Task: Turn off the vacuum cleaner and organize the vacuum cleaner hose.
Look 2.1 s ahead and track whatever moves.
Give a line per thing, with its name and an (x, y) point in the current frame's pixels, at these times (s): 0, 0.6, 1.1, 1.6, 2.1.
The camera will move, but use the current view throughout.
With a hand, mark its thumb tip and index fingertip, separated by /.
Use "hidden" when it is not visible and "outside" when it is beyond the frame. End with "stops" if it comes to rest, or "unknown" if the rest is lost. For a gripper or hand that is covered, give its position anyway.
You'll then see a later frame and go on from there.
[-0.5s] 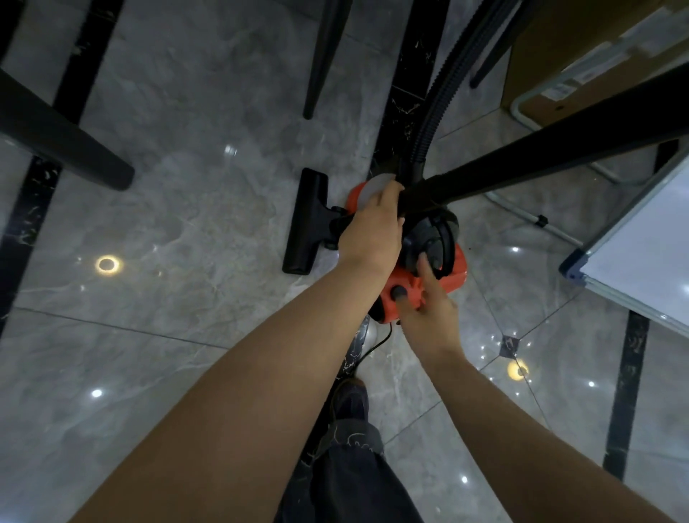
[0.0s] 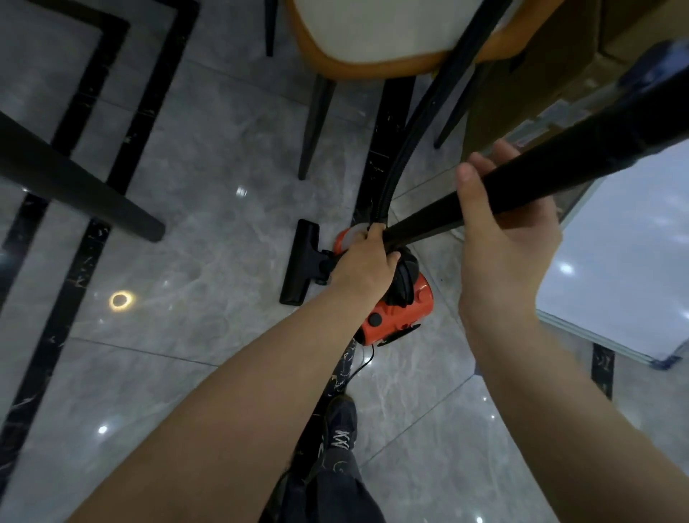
black vacuum wand with hose and floor nozzle: (441, 216) (477, 175) (494, 136) (464, 138) (446, 125)
left hand: (397, 248)/(385, 225) (465, 210)/(457, 187) (495, 178)/(453, 154) (481, 160)/(436, 153) (459, 134)/(431, 143)
right hand: (463, 171)/(496, 150) (505, 145)/(520, 127) (529, 86)/(538, 90) (482, 95)/(499, 94) (410, 100)/(458, 93)

